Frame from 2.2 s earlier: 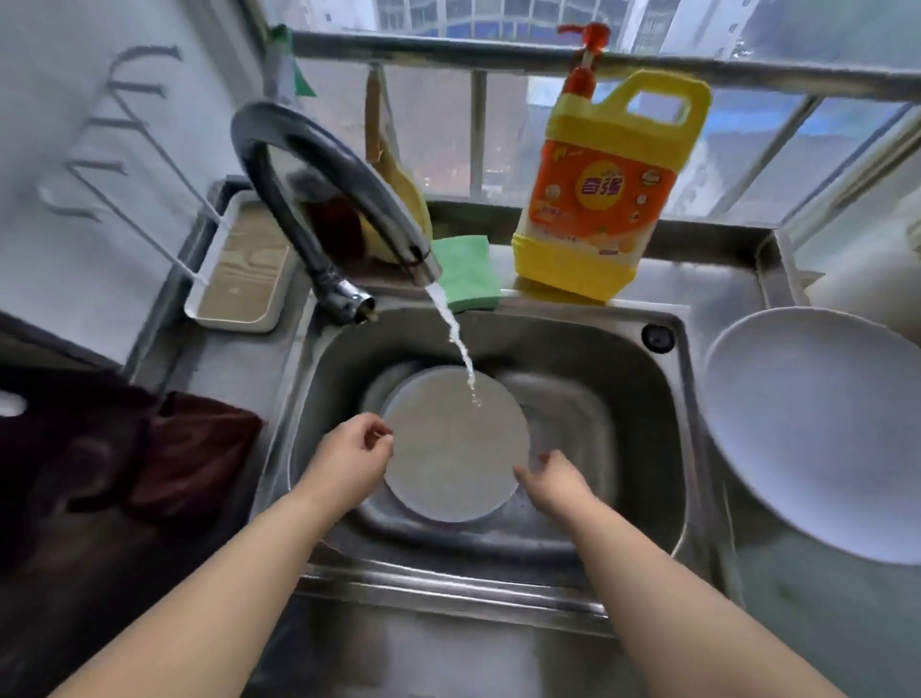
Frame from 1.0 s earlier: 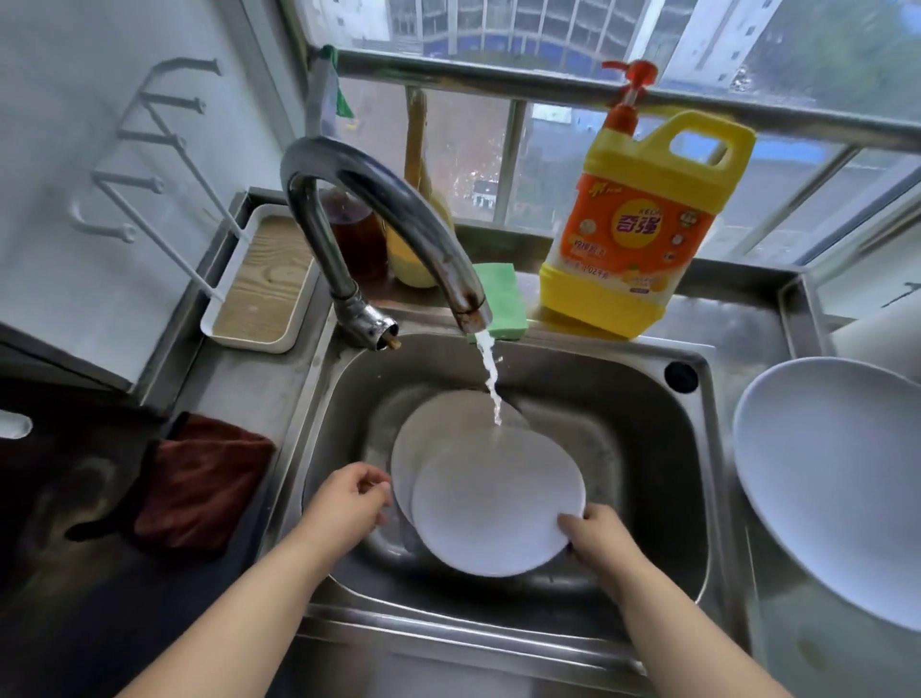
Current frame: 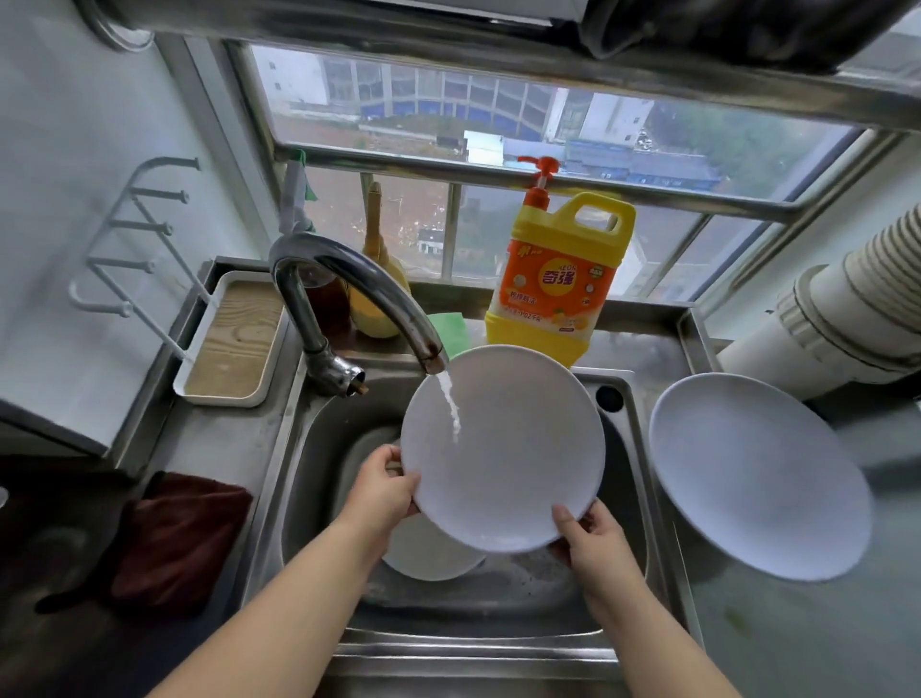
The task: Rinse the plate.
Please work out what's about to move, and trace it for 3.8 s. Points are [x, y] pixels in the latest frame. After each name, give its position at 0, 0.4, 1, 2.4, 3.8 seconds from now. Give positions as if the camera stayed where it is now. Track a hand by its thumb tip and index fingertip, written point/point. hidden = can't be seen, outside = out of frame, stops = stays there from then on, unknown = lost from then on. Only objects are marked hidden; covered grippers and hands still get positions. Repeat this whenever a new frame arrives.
white round plate: [502, 448] [428, 474] [496, 513] [427, 491] [489, 433]
left hand: [417, 473]/[421, 459] [362, 493]/[371, 480] [402, 542]/[406, 547] [361, 460]/[388, 483] [435, 437]/[442, 421]
right hand: [551, 505]/[552, 490] [472, 509]/[465, 513] [567, 492]/[561, 503] [499, 524]/[497, 498] [542, 516]/[524, 513]

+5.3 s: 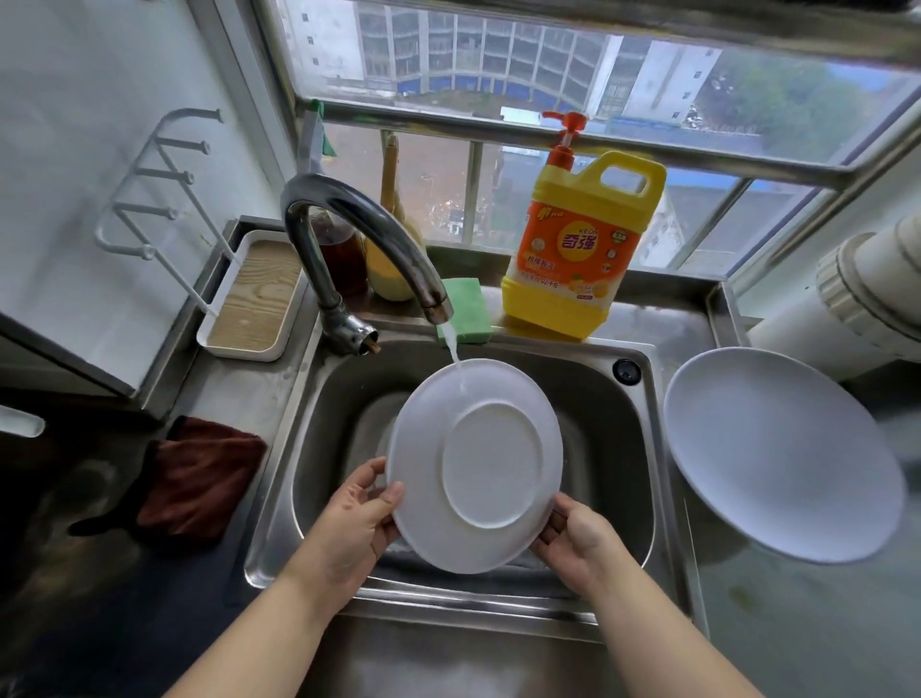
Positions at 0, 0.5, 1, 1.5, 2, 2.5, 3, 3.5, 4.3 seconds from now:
white round plate: [473, 465] [422, 423] [451, 426] [526, 436] [463, 437] [471, 441] [486, 433] [449, 416] [526, 445]
left hand: [402, 484]/[408, 458] [336, 459]/[345, 432] [360, 453]/[369, 427] [441, 437]/[453, 416] [372, 455]/[382, 434] [377, 431]/[397, 450] [413, 464]/[410, 441] [379, 430]/[378, 399] [439, 488]/[453, 485]
right hand: [546, 493]/[527, 488] [511, 433]/[493, 422] [537, 440]/[516, 428] [602, 468]/[580, 458] [545, 445]/[524, 444] [501, 455]/[516, 474] [496, 533]/[497, 516] [525, 454]/[520, 452] [603, 443]/[606, 455]

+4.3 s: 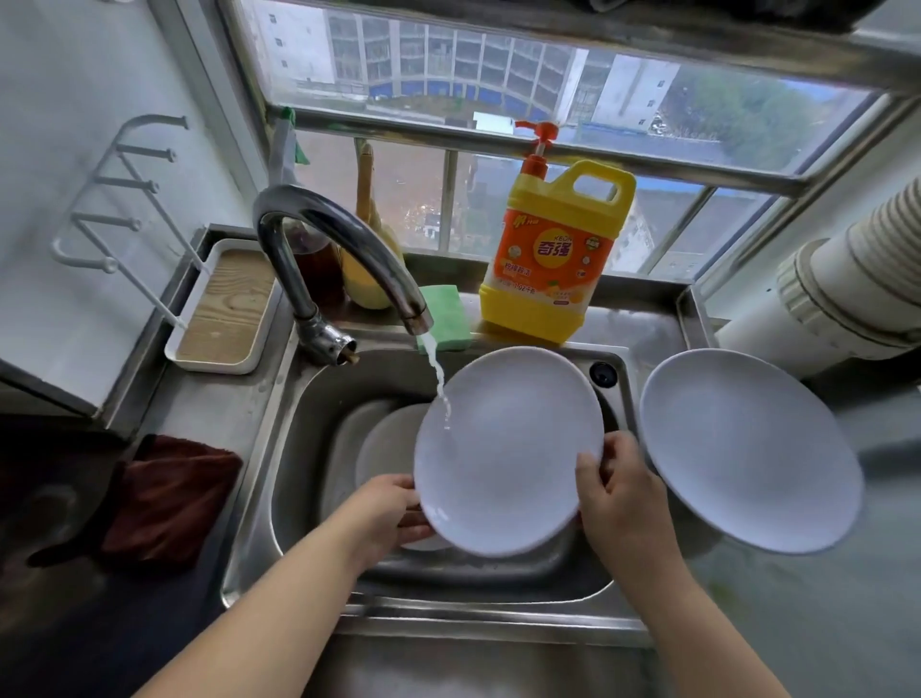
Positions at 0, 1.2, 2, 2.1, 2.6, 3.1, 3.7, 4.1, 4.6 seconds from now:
white round plate: [508, 450] [463, 473] [629, 446] [679, 433] [707, 429] [700, 430] [750, 447] stops
white round plate: [390, 449] [390, 449] [390, 449] [390, 449] [390, 449] [390, 449] [390, 449] [430, 476] [435, 485]
left hand: [422, 497]/[436, 493] [364, 526]/[373, 535] [528, 457]/[543, 450] [532, 441]/[546, 448] [521, 454]/[530, 462] [535, 455]/[544, 463] [422, 464]/[431, 466] [349, 480]/[359, 476] [352, 473]/[364, 471]
right hand: [583, 447]/[586, 459] [547, 463]/[533, 480] [773, 528]/[774, 520] [818, 533]/[817, 527] [834, 519]/[837, 523] [830, 516]/[860, 534] [504, 488]/[511, 483] [482, 501]/[491, 510] [493, 494]/[488, 498]

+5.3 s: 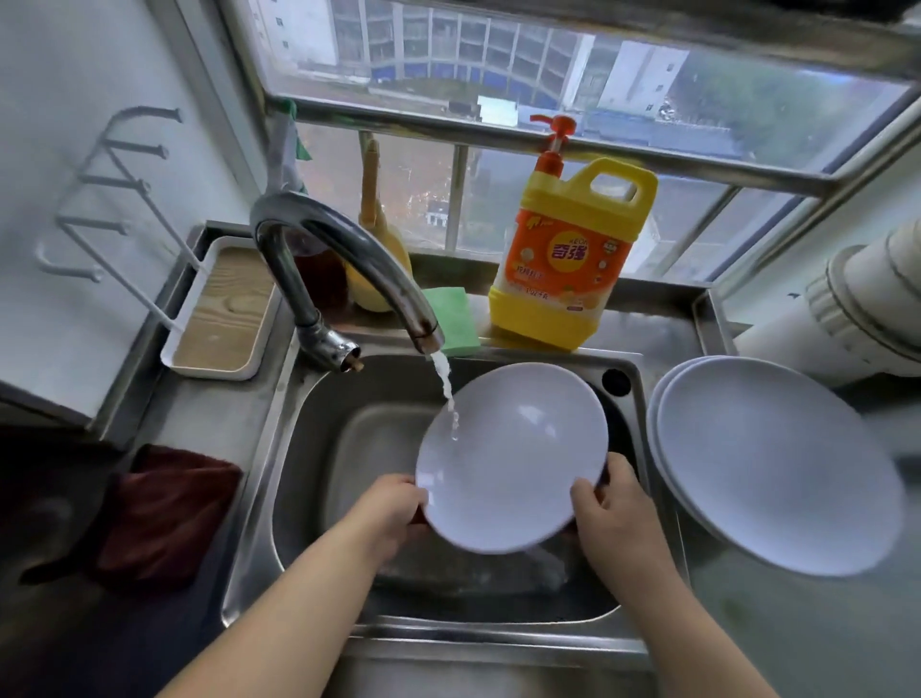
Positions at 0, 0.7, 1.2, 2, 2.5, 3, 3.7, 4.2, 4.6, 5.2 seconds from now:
white round plate: [511, 458] [430, 447] [450, 498] [463, 478] [458, 468] [495, 450] [433, 418] [408, 464] [474, 489] [491, 481]
left hand: [424, 506]/[444, 499] [356, 460]/[361, 440] [356, 516]/[371, 522] [374, 431]/[408, 459] [393, 469]/[404, 456] [451, 437]/[464, 428] [374, 408]/[386, 401] [319, 452]/[338, 438] [388, 483]/[395, 464] [405, 476]/[418, 468]
right hand: [577, 474]/[573, 468] [478, 503]/[467, 499] [528, 496]/[521, 502] [538, 484]/[520, 463] [554, 506]/[551, 485] [540, 519]/[530, 503] [523, 517]/[507, 507] [510, 485]/[481, 483] [568, 484]/[544, 475] [582, 475]/[563, 476]

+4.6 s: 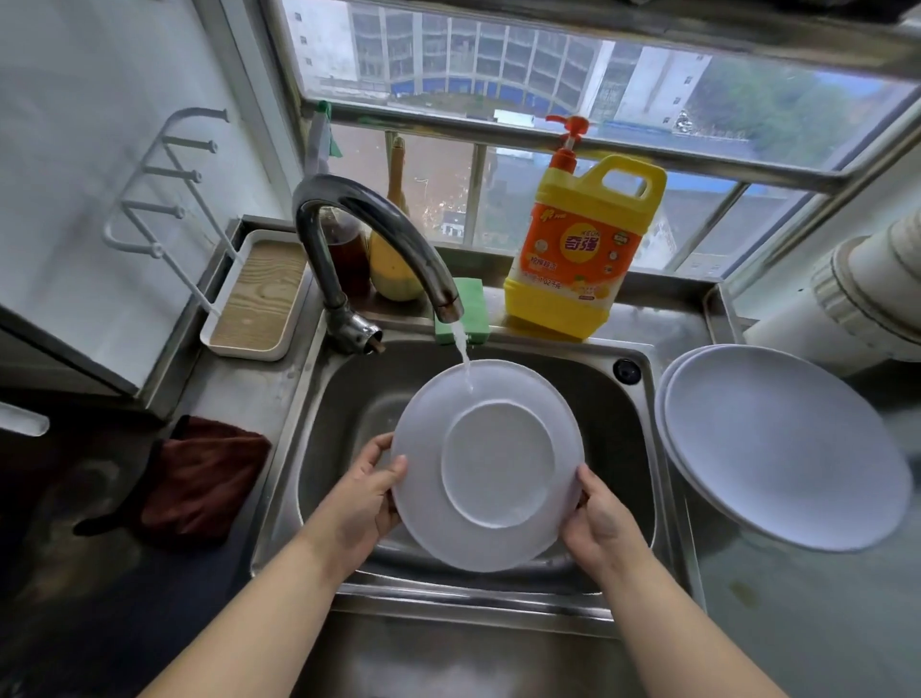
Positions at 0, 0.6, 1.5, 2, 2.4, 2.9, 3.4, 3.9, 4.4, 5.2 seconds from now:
white round plate: [488, 465] [504, 458] [448, 413] [506, 428] [495, 416] [425, 446] [503, 439] [483, 436] [455, 431] [524, 444]
left hand: [407, 455]/[414, 438] [422, 452]/[435, 447] [371, 437]/[397, 445] [423, 438]/[438, 433] [414, 437]/[427, 426] [330, 427]/[339, 411] [414, 433]/[421, 440] [418, 457]/[418, 432] [394, 429]/[390, 403] [435, 486]/[448, 474]
right hand: [577, 464]/[554, 456] [591, 452]/[573, 454] [489, 427]/[485, 414] [567, 479]/[562, 452] [552, 479]/[551, 447] [509, 447]/[490, 439] [565, 421]/[561, 451] [511, 521]/[509, 498] [527, 479]/[516, 476] [600, 433]/[599, 439]

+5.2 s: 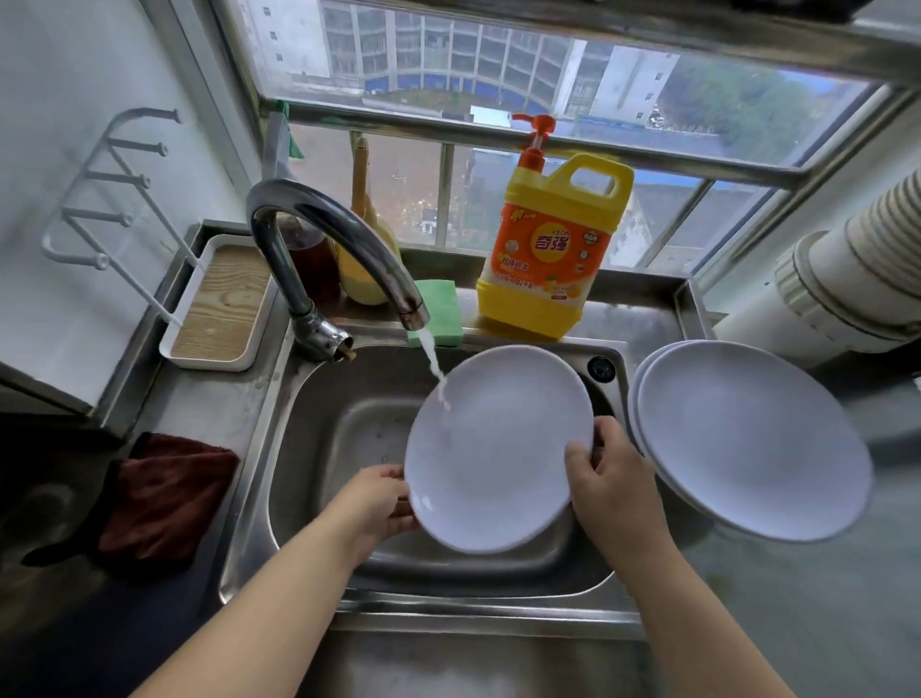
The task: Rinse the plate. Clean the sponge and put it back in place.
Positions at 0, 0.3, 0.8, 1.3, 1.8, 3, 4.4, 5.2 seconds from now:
white round plate: [499, 448] [513, 404] [436, 418] [448, 461] [518, 436] [707, 434] [740, 440] [740, 440]
left hand: [411, 494]/[424, 481] [429, 440]/[423, 407] [352, 394]/[354, 368] [344, 464]/[350, 456] [421, 491]/[442, 468] [475, 467]/[486, 461] [441, 456]/[455, 452] [366, 434]/[378, 428]
right hand: [573, 435]/[572, 441] [583, 444]/[589, 426] [496, 461]/[488, 451] [528, 468]/[516, 464] [594, 457]/[596, 431] [786, 511]/[783, 516] [598, 445]/[606, 433] [454, 341]/[454, 344]

